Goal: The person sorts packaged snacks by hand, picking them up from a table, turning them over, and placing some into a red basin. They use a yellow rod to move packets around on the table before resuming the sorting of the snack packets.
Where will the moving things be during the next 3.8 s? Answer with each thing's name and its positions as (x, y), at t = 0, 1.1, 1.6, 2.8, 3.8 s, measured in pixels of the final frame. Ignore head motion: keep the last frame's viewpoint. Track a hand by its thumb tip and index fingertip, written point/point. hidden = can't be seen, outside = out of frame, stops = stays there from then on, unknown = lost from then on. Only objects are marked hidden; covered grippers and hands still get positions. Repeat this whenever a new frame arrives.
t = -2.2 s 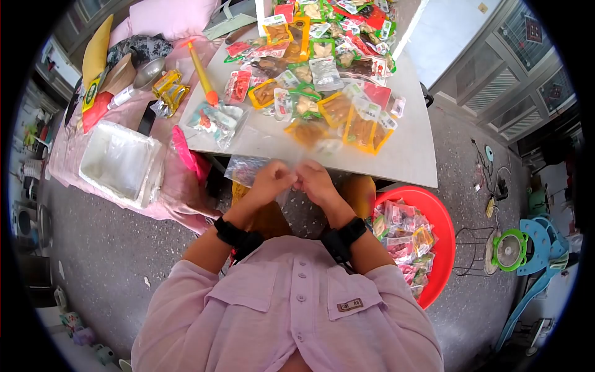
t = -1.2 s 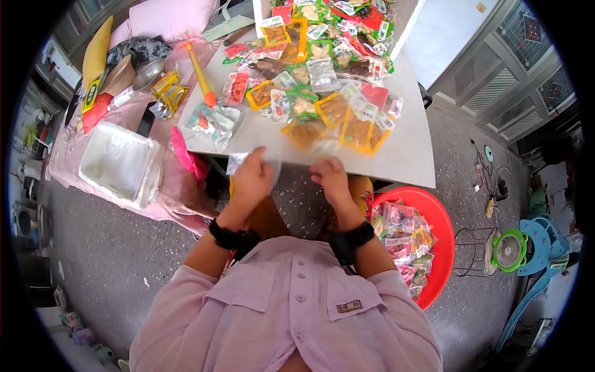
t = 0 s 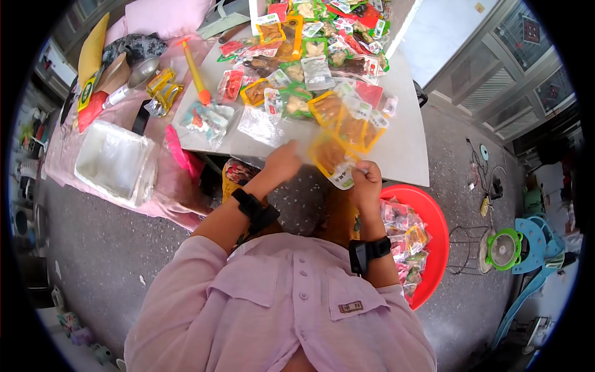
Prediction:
clear zip bag: (267, 132) (265, 138) (271, 140) stops
yellow snack packet: (335, 160) (292, 145) (294, 145) (279, 143) (282, 146)
yellow snack packet: (353, 124) (353, 124) (353, 124) (353, 124) (341, 146)
left hand: (296, 156)/(295, 147) (303, 154)/(304, 150) (310, 166)/(312, 163) (304, 158)/(303, 157) (310, 149)/(309, 147)
right hand: (353, 169)/(356, 164) (320, 153)/(323, 143) (322, 156)/(319, 154) (366, 135)/(376, 131) (336, 161)/(331, 165)

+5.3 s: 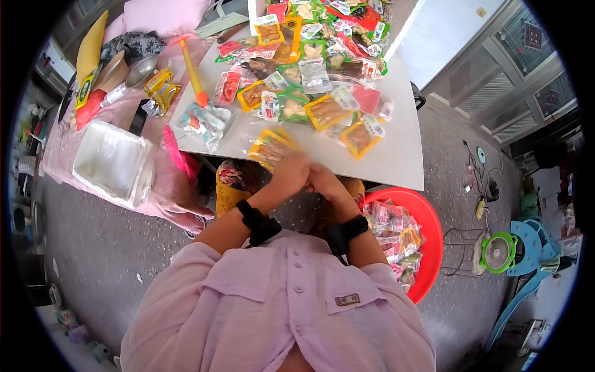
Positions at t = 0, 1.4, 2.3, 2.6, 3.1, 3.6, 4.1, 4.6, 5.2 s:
clear zip bag: (271, 149) (267, 147) (268, 149) (270, 147) (282, 151) (287, 154) (303, 171) (325, 218) (414, 230)
yellow snack packet: (362, 136) (350, 159) (304, 153) (294, 149) (293, 148) (297, 153) (302, 179) (330, 224) (414, 232)
left hand: (306, 164)/(304, 164) (305, 161)/(304, 159) (314, 164)/(315, 160) (312, 167)/(313, 163) (297, 188)/(302, 174) (288, 171)/(294, 165) (278, 150)/(288, 146) (303, 196)/(311, 193) (245, 184)/(246, 179)
right hand: (302, 173)/(299, 176) (371, 171)/(369, 167) (325, 165)/(321, 158) (314, 169)/(311, 174) (309, 168)/(307, 173) (326, 165)/(331, 150) (347, 168)/(347, 164) (346, 217)/(347, 214) (429, 230)/(427, 231)

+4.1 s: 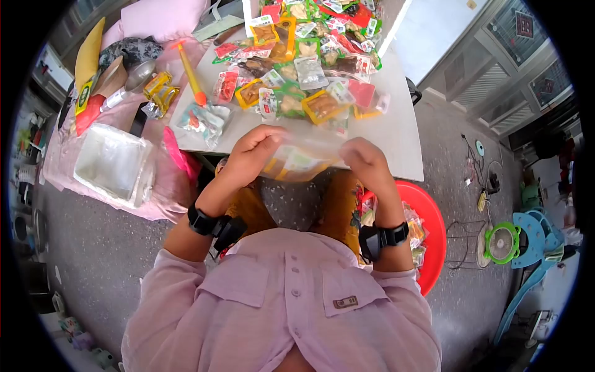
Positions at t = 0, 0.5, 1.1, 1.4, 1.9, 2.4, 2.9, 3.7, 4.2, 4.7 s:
clear zip bag: (301, 155) (324, 202) (416, 220) (421, 227) (404, 219) stops
yellow snack packet: (299, 160) (326, 205) (416, 222) (417, 229) (406, 218) stops
left hand: (276, 139)/(286, 135) (302, 183)/(310, 180) (246, 179)/(246, 174) (246, 181)/(247, 176) (162, 162)/(156, 153) (125, 175)/(115, 170) (120, 167)/(120, 170) (264, 182)/(265, 187) (275, 189)/(276, 181) (274, 193)/(272, 182)
right hand: (345, 154)/(344, 152) (346, 203)/(347, 200) (431, 220)/(430, 222) (441, 220)/(442, 221) (374, 186)/(374, 185) (351, 187)/(353, 183) (351, 186)/(351, 182) (277, 172)/(274, 176) (279, 177)/(274, 179) (283, 176)/(280, 180)

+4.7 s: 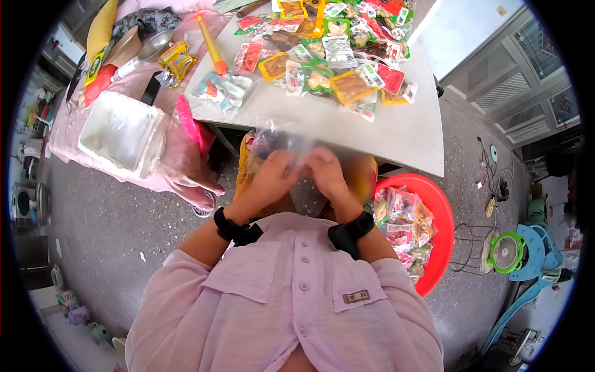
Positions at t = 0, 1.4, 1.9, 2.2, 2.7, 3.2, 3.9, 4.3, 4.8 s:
clear zip bag: (277, 149) (244, 99) (242, 103) (242, 103) (245, 103) (263, 114) (274, 121) (276, 117) (279, 115)
green snack packet: (310, 81) (310, 81) (310, 81) (314, 76) (313, 80) (336, 129) (337, 134) (337, 137) (330, 139)
left hand: (296, 171)/(295, 159) (263, 125)/(263, 116) (282, 121)/(282, 116) (280, 120)/(280, 116) (287, 127)/(287, 118) (302, 123)/(300, 122) (316, 133)/(315, 131) (314, 135)/(311, 133) (320, 137)/(318, 134)
right hand: (306, 154)/(303, 158) (289, 113)/(288, 114) (322, 89)/(326, 77) (322, 88)/(323, 76) (338, 84)/(336, 75) (359, 129)/(357, 129) (355, 130)/(359, 129) (355, 135)/(359, 133) (348, 139)/(346, 135)

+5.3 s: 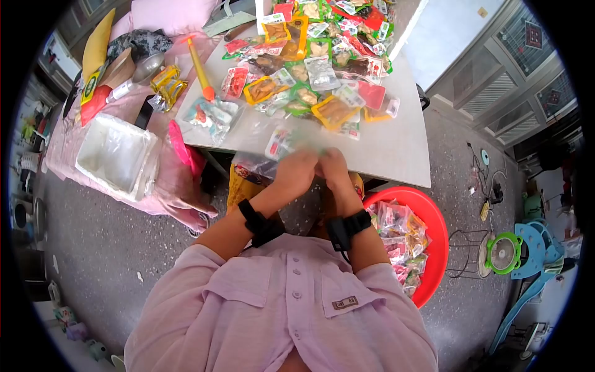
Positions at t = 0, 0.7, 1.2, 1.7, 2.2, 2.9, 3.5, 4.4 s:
clear zip bag: (266, 146) (265, 135) (264, 132) (267, 133) (264, 134) (265, 135) (263, 134) (263, 127)
green snack packet: (291, 147) (274, 134) (273, 133) (275, 132) (273, 132) (273, 132) (273, 133) (269, 128)
green snack packet: (348, 129) (357, 126) (363, 124) (362, 140) (329, 166) (342, 157) (319, 160) (288, 124)
left hand: (312, 165)/(315, 160) (302, 150)/(302, 149) (301, 151)/(300, 150) (306, 156)/(305, 147) (332, 169)/(336, 163) (309, 163)/(304, 156) (301, 154)/(298, 154) (302, 148)/(301, 146)
right hand: (318, 157)/(315, 155) (340, 133)/(342, 125) (365, 133)/(366, 129) (389, 134)/(388, 133) (350, 157)/(348, 149) (353, 167)/(353, 166) (332, 162)/(331, 160) (300, 133)/(299, 130)

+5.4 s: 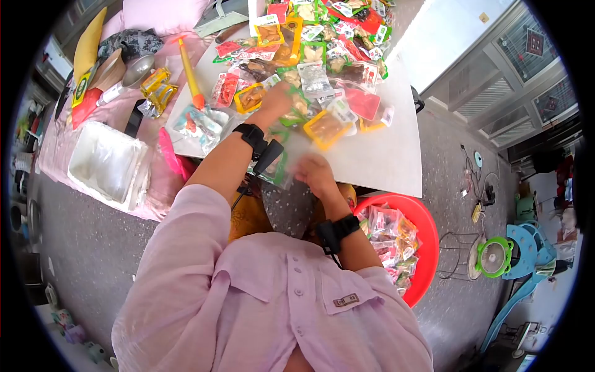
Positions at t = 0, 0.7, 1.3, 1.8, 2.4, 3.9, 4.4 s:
clear zip bag: (274, 160) (250, 150) (258, 149) (257, 151) (259, 150) (267, 154) (289, 197)
green snack packet: (271, 162) (248, 150) (253, 156) (251, 158) (247, 158) hidden hidden
green snack packet: (297, 106) (305, 170) (325, 177) (304, 166) (279, 150) (267, 158) (293, 203)
left hand: (287, 96)/(285, 86) (284, 153)/(289, 136) (289, 172)/(287, 169) (286, 172)/(284, 171) (284, 176)/(283, 175) (245, 144)/(249, 140) (267, 185)/(271, 182)
right hand: (304, 160)/(302, 158) (328, 165)/(309, 152) (341, 177)/(340, 168) (316, 160)/(308, 153) (295, 167)/(290, 162) (298, 156)/(303, 139) (325, 202)/(327, 197)

